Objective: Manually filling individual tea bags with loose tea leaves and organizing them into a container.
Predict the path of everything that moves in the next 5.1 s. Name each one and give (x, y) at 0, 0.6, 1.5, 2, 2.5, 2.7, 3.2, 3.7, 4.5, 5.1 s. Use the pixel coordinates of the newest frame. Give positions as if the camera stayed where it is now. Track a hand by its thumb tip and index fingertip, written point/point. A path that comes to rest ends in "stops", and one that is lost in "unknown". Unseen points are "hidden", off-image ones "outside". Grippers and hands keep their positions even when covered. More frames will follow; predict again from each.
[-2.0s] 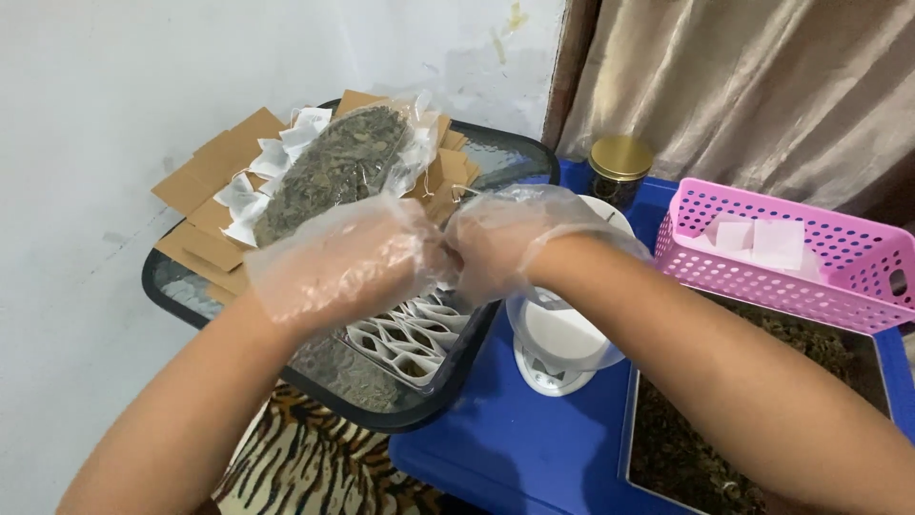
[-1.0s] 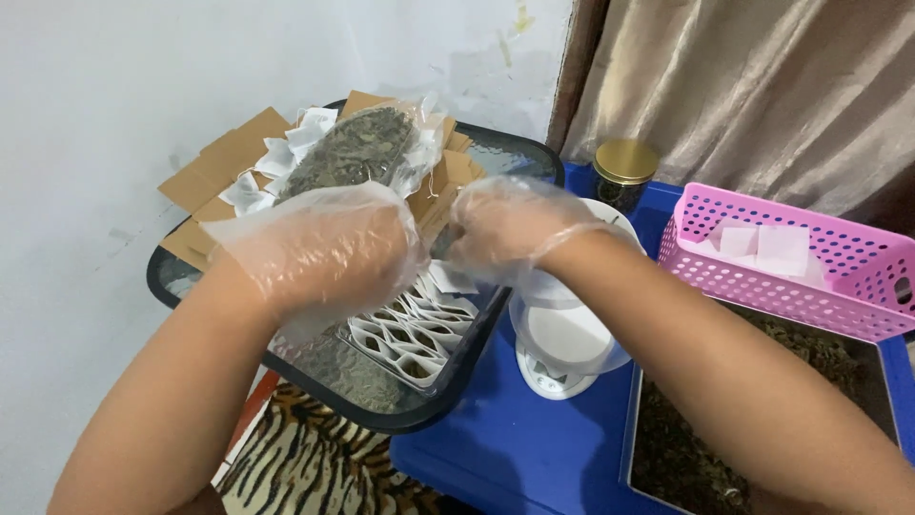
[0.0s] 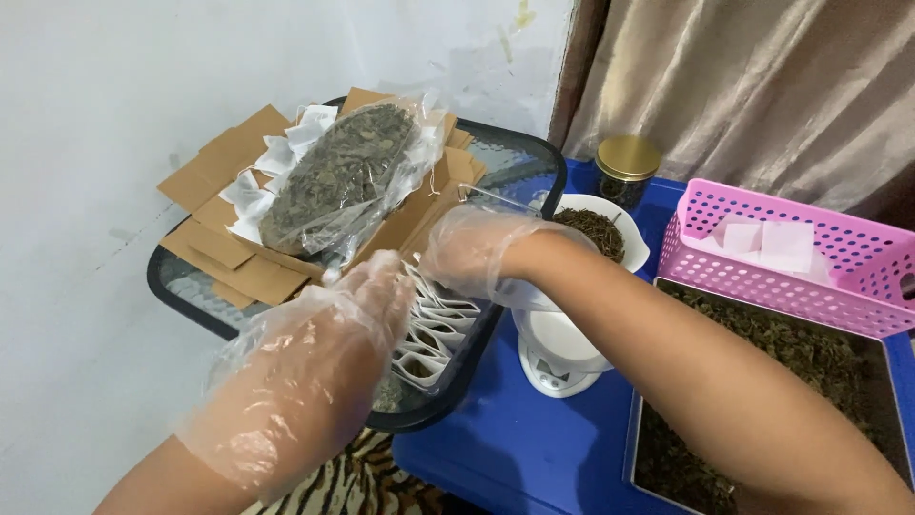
white filled tea bag: (440, 290) (452, 286) (471, 279) stops
white drawstring tea bag: hidden hidden hidden hidden hidden hidden hidden hidden (836, 200) (877, 353)
metal tray of tea leaves: (772, 401) (772, 401) (774, 417) (756, 423) (748, 432) stops
pink plastic basket: (793, 257) (793, 257) (793, 257) (793, 257) (793, 257) (799, 254) (803, 252) (831, 256) stops
left hand: (322, 342)/(399, 278) (377, 346)/(445, 277) outside/(780, 450) outside/(789, 456) (879, 370)/(856, 285) (848, 344)/(820, 263) (799, 302)/(783, 261) (848, 221)/(806, 211) (830, 212)/(797, 199) (837, 351)/(842, 345)
right hand: (433, 268)/(471, 283) (457, 241)/(478, 256) (839, 505)/(886, 438) outside/(887, 450) (900, 354)/outside (891, 325)/outside (878, 325)/(908, 297) (889, 230)/(887, 239) (854, 220)/(846, 211) (913, 378)/(891, 396)

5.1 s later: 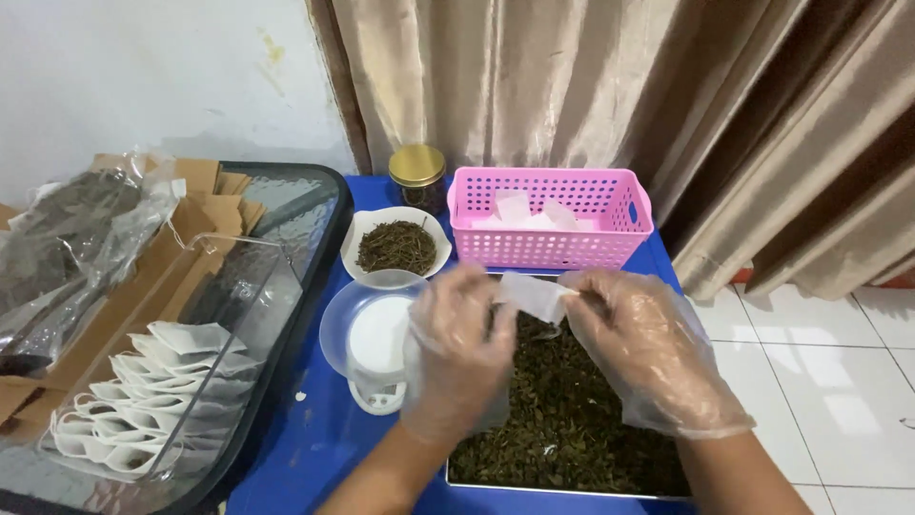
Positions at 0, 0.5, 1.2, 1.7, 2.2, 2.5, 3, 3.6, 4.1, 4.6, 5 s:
white drawstring tea bag: (533, 296) (535, 328) (528, 316) (515, 326) (509, 331) (514, 340) (513, 342) (491, 296) (518, 322) (516, 318) (523, 331)
left hand: (503, 305)/(504, 299) (538, 352)/(543, 349) (521, 335)/(523, 326) (520, 332)/(522, 333) (499, 335)/(500, 321) (503, 333)/(507, 324) (517, 333)/(517, 330) (503, 315)/(517, 317) (512, 326)/(521, 330) (511, 353)/(523, 340) (519, 336)/(526, 310)
right hand: (561, 309)/(558, 328) (543, 334)/(549, 359) (534, 336)/(534, 345) (526, 339)/(510, 344) (529, 327)/(525, 324) (526, 335)/(510, 325) (515, 358)/(500, 323) (520, 345)/(514, 307) (525, 331)/(533, 342) (532, 328)/(533, 302) (528, 344)/(527, 324)

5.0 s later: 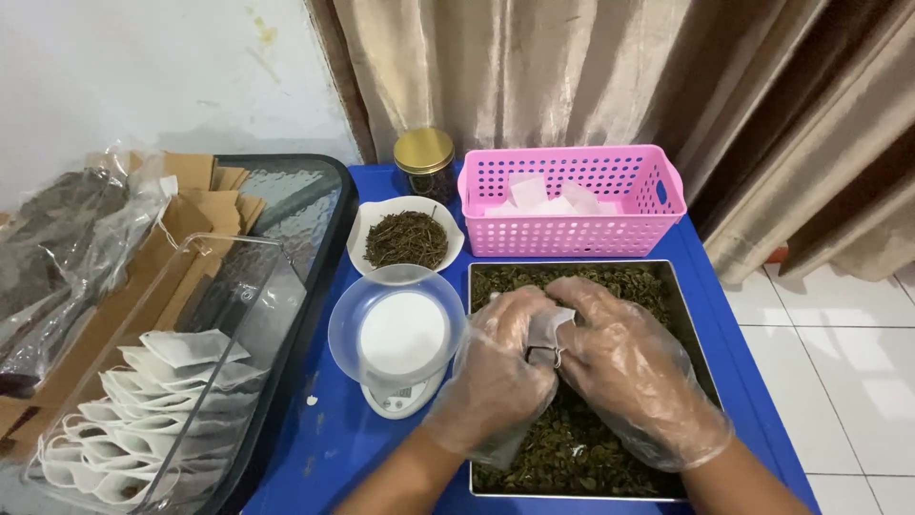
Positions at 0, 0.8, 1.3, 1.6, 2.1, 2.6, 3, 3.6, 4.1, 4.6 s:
white drawstring tea bag: (548, 329) (533, 338) (523, 323) (510, 313) (521, 320) (522, 321) (523, 322) (524, 320) (523, 319) (542, 343)
left hand: (543, 336)/(550, 305) (531, 345)/(538, 346) (524, 337)/(539, 329) (518, 329)/(525, 316) (523, 336)/(539, 321) (522, 337)/(541, 326) (522, 341)/(542, 326) (523, 329)/(536, 336) (530, 318)/(526, 325) (546, 352)/(552, 345)
right hand: (553, 343)/(551, 320) (577, 343)/(548, 326) (610, 383)/(573, 364) (543, 428)/(519, 350) (568, 325)/(562, 314) (671, 329)/(655, 310) (723, 342)/(701, 353) (621, 323)/(632, 322) (579, 344)/(557, 330) (570, 346)/(573, 339)

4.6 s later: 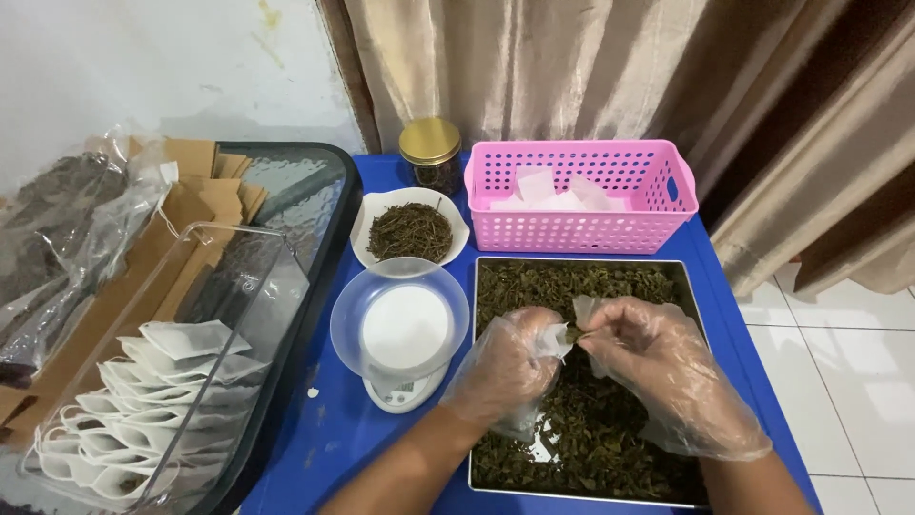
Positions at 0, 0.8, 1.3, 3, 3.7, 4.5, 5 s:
white drawstring tea bag: (552, 340) (545, 330) (549, 336) (533, 311) (561, 346) (560, 355) (565, 353)
left hand: (556, 350)/(562, 343) (550, 342)/(563, 324) (552, 352)/(566, 330) (555, 317)/(556, 310) (578, 361)/(577, 347) (581, 366)/(579, 342) (593, 366)/(584, 348)
right hand: (582, 344)/(585, 337) (610, 376)/(581, 352) (608, 335)/(599, 319) (604, 354)/(577, 322) (605, 339)/(594, 328) (587, 352)/(586, 344) (586, 349)/(578, 340)

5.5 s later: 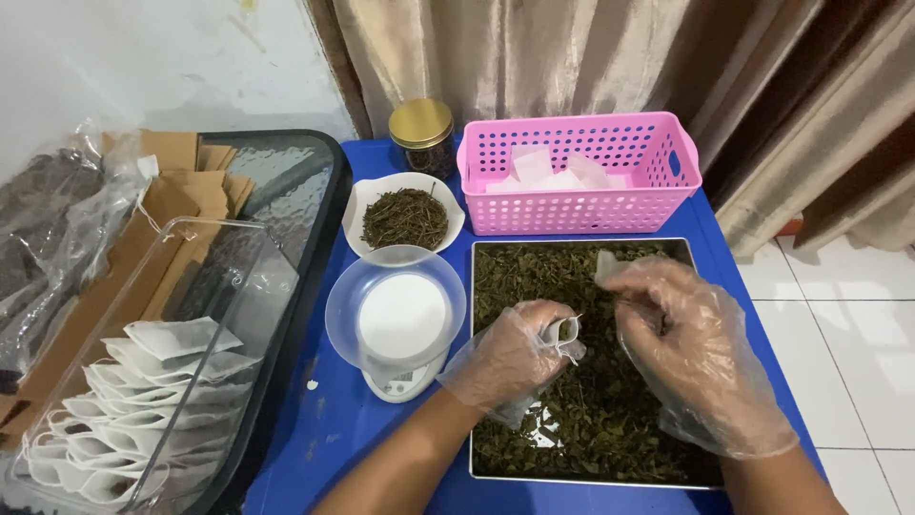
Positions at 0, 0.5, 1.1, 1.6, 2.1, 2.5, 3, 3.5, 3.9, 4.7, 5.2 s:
white drawstring tea bag: (562, 335) (554, 335) (571, 305) (574, 309) (571, 313) (580, 307) (569, 325) (566, 321) (548, 295) (558, 308) (565, 320)
left hand: (585, 353)/(575, 335) (562, 350)/(574, 334) (573, 326)/(575, 312) (578, 327)/(580, 318) (554, 317)/(570, 314) (587, 343)/(590, 318) (588, 346)/(589, 323) (555, 322)/(586, 308) (554, 311)/(555, 281) (542, 322)/(566, 297) (556, 330)/(575, 307)
right hand: (625, 308)/(598, 290) (577, 345)/(562, 329) (597, 317)/(587, 292) (597, 315)/(584, 303) (581, 333)/(569, 320) (601, 315)/(595, 292) (599, 330)/(576, 324) (591, 333)/(574, 323) (598, 325)/(604, 317) (624, 302)/(609, 281) (599, 323)/(590, 305)

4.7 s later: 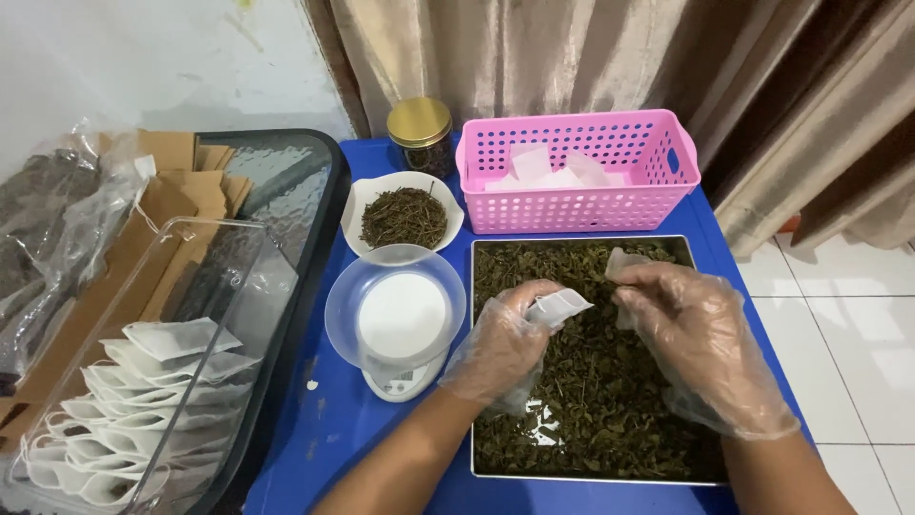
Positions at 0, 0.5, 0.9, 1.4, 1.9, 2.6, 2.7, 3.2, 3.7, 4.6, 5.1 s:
left hand: (542, 320)/(565, 295) (556, 328)/(575, 306) (555, 328)/(572, 305) (569, 327)/(579, 311) (557, 308)/(561, 301) (552, 310)/(555, 294) (553, 313)/(554, 291) (571, 333)/(578, 312) (570, 334)/(579, 314) (567, 336)/(580, 315) (554, 312)/(552, 285)
right hand: (624, 300)/(609, 279) (599, 321)/(590, 303) (598, 317)/(589, 308) (580, 330)/(566, 315) (601, 318)/(599, 319) (588, 335)/(573, 327) (596, 313)/(587, 307) (600, 313)/(592, 289) (593, 321)/(583, 299) (574, 335)/(564, 314) (595, 358)/(559, 346)

